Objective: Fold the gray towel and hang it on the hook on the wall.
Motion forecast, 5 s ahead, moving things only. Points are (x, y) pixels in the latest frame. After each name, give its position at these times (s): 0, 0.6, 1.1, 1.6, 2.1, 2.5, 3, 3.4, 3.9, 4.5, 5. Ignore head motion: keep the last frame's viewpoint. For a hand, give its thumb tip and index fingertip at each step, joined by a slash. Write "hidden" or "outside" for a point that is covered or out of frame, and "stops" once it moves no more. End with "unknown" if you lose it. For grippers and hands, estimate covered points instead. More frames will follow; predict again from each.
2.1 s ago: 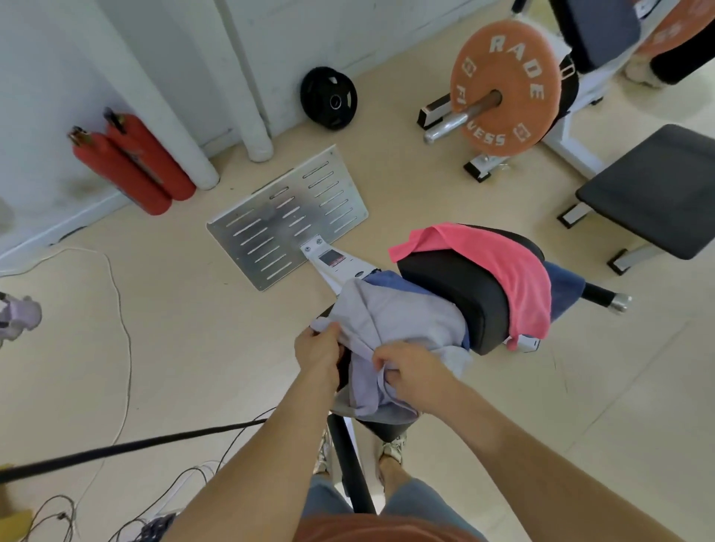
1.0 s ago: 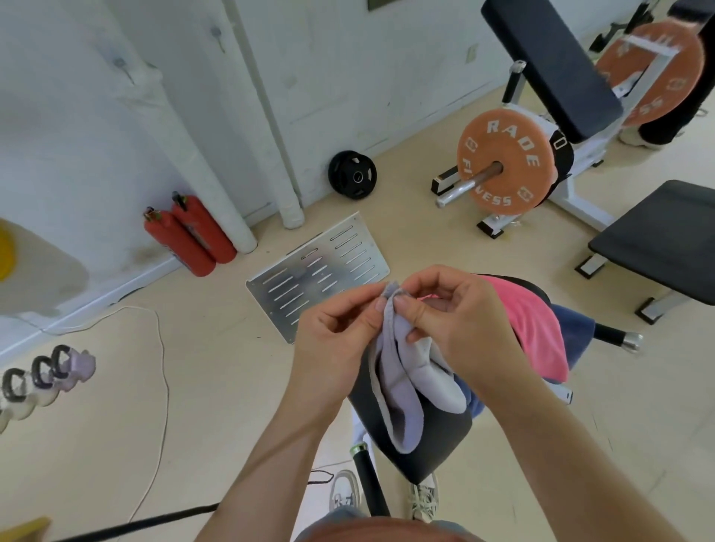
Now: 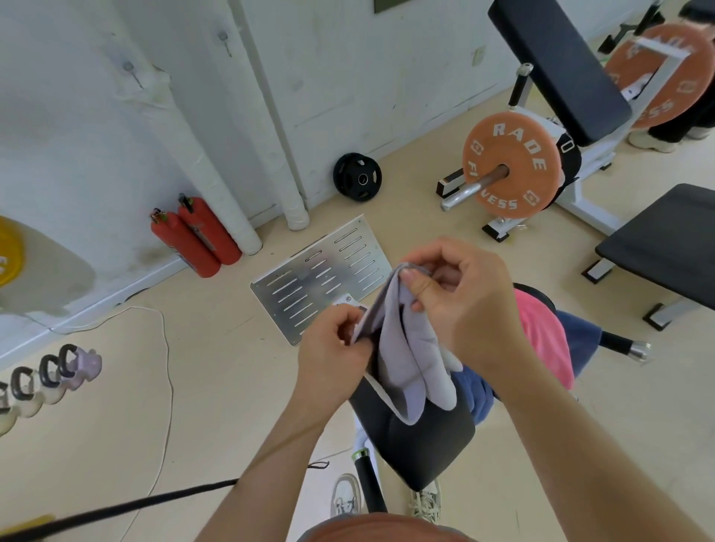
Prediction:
gray towel: (409, 349) (371, 233) (390, 368) (398, 391) (394, 393) (397, 395) (409, 404) (424, 403) (445, 385) (447, 397) (443, 398)
left hand: (362, 346)/(369, 336) (255, 238)/(254, 231) (317, 428)/(319, 418) (327, 431)/(330, 451) (319, 457)/(322, 448) (327, 459)/(329, 453) (348, 472)/(367, 469) (391, 476)/(398, 482) (434, 394)/(438, 391) (428, 361)/(434, 351) (421, 351)/(427, 345)
right hand: (403, 268)/(401, 267) (471, 137)/(467, 134) (486, 390)/(483, 391) (464, 392)/(467, 402) (460, 410)/(460, 409) (472, 416)/(466, 416) (490, 403)/(494, 416) (514, 384)/(502, 376) (454, 360)/(452, 348) (439, 351)/(447, 345) (426, 361)/(430, 350)

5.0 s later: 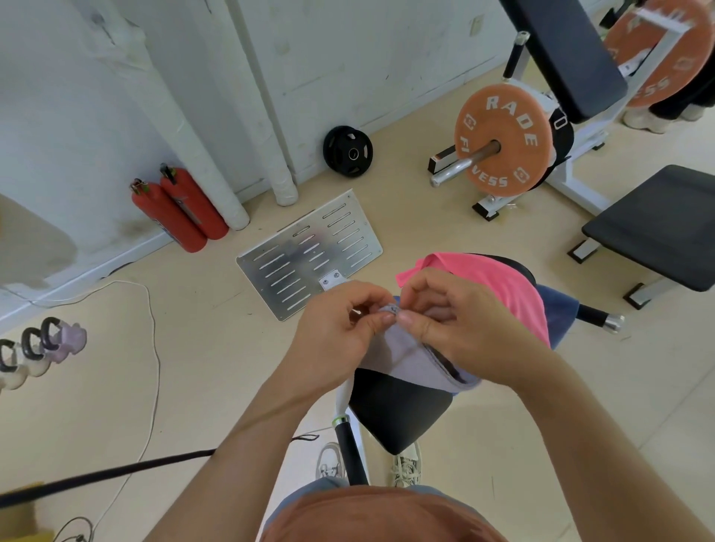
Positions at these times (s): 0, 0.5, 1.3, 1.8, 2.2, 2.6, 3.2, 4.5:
gray towel: (411, 355) (347, 300) (306, 222) (383, 367) (391, 376) (376, 349) (379, 343) (384, 372)
left hand: (392, 311)/(398, 305) (306, 265)/(311, 262) (261, 249)/(271, 238) (391, 430)/(396, 433) (409, 458)/(418, 462) (327, 351)/(332, 341) (346, 335)/(344, 333) (351, 335)/(345, 334)
right hand: (396, 320)/(400, 308) (409, 298)/(405, 288) (351, 208)/(335, 205) (458, 406)/(441, 402) (463, 422)/(461, 431) (353, 370)/(358, 359) (343, 370)/(358, 353) (404, 370)/(421, 365)

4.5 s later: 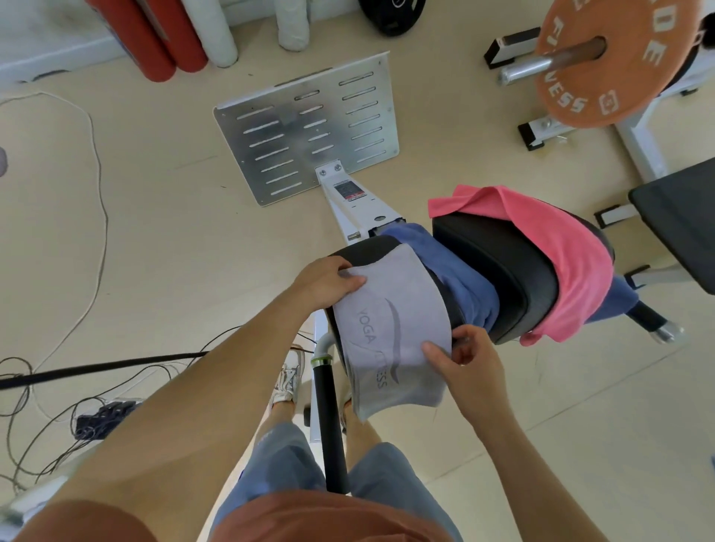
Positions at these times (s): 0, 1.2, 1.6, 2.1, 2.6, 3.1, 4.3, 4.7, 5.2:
gray towel: (393, 333) (412, 337) (421, 350) (428, 355) (466, 260) (418, 349) (390, 334) stops
left hand: (360, 273)/(350, 266) (405, 331)/(410, 285) (390, 403)/(440, 376) (434, 395)/(468, 371) (448, 277)/(439, 287) (411, 384)/(409, 361) (396, 281)/(398, 258) (413, 277)/(407, 262) (428, 278)/(412, 282)
right hand: (425, 345)/(446, 341) (465, 390)/(447, 394) (495, 418)/(480, 434) (526, 382)/(501, 392) (491, 282)/(473, 256) (453, 396)/(441, 361) (416, 280)/(429, 286) (433, 313)/(444, 334) (435, 339)/(454, 360)

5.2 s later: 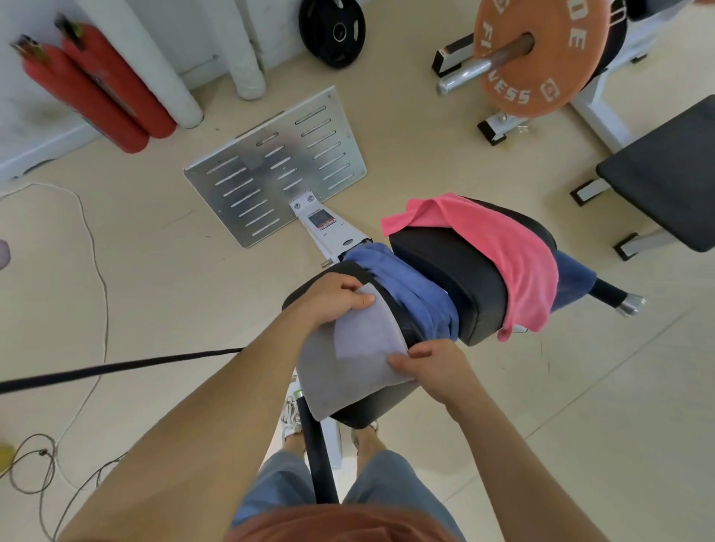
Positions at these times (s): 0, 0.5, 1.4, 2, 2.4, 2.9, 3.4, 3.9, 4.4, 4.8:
gray towel: (352, 355) (366, 373) (112, 426) outside outside outside outside outside hidden hidden
left hand: (376, 298)/(366, 303) (376, 324)/(361, 319) outside unknown
right hand: (389, 355)/(408, 372) (413, 370)/(409, 360) (172, 490)/(182, 481) unknown

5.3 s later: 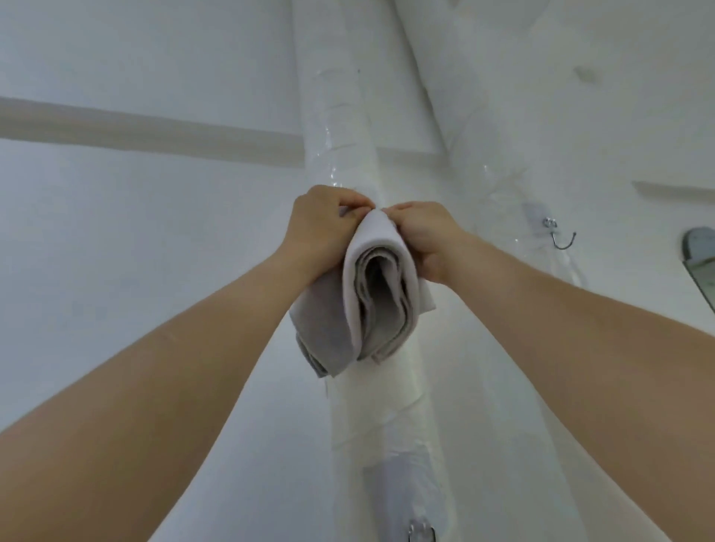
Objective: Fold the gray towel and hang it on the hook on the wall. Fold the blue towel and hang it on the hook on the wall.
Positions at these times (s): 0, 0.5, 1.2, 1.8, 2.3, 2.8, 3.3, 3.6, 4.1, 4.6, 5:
gray towel: (363, 300) (377, 312) (385, 301) (407, 348) (407, 348) hidden hidden hidden hidden hidden hidden
left hand: (369, 210)/(378, 210) (355, 253)/(359, 246) (340, 285)/(372, 218) (686, 488)/(686, 484) unknown
right hand: (373, 219)/(375, 219) (381, 243)/(377, 248) (441, 253)/(417, 253) (670, 473)/(604, 455) unknown

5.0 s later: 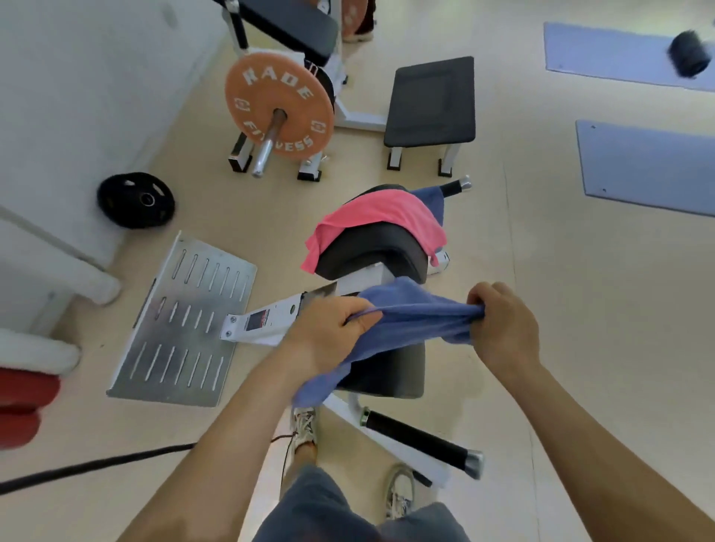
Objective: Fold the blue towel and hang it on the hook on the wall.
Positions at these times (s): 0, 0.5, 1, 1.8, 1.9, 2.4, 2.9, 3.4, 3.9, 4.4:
blue towel: (397, 322) (416, 373) (377, 349) (396, 265) (381, 271) (377, 366) (388, 339) (387, 363) (392, 371) (394, 373)
left hand: (377, 309)/(357, 333) (294, 393)/(305, 391) (257, 395)/(274, 379) (234, 237)/(224, 222) (224, 277)/(217, 250) (260, 370)/(260, 344) (414, 376)/(415, 375) (365, 347)/(369, 333) (387, 340)/(403, 343) (391, 344)/(409, 331)
right hand: (478, 318)/(471, 310) (501, 302)/(494, 307) (492, 374)/(490, 369) (535, 260)/(529, 257) (534, 294)/(528, 287) (513, 415)/(510, 416) (422, 371)/(415, 365) (417, 348)/(406, 351) (396, 352)/(386, 355) (400, 336)/(394, 341)

